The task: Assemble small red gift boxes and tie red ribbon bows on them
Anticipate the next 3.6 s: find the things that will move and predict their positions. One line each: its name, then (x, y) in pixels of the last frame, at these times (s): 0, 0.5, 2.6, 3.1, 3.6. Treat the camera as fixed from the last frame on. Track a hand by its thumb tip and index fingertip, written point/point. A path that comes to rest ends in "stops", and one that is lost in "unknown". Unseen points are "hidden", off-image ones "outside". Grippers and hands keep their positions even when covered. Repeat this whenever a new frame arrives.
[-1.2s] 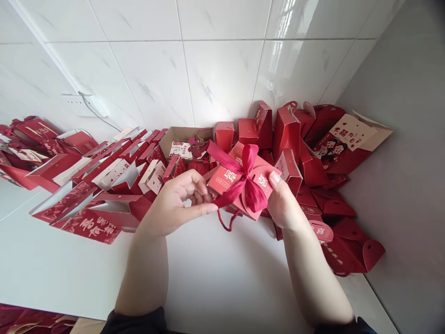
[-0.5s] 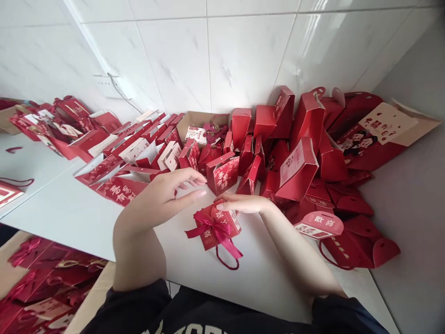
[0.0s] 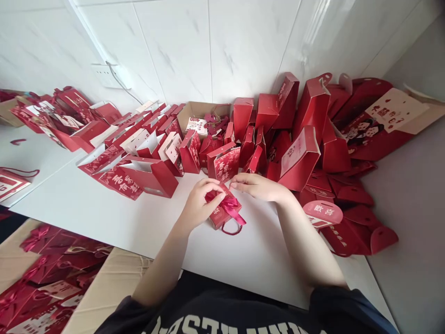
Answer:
small red gift box with ribbon bow: (223, 207) (223, 207) (191, 223) (191, 223) (196, 221)
right hand: (231, 185)/(231, 192) (231, 203)/(237, 208) unknown

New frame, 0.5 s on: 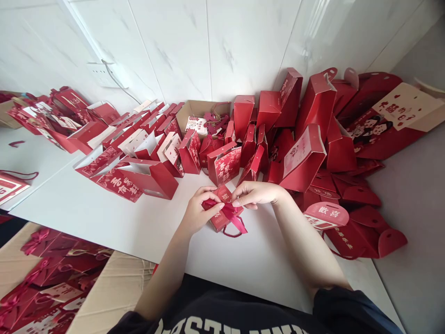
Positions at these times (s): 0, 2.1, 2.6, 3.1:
small red gift box with ribbon bow: (224, 208) (193, 224) (193, 224) (198, 222)

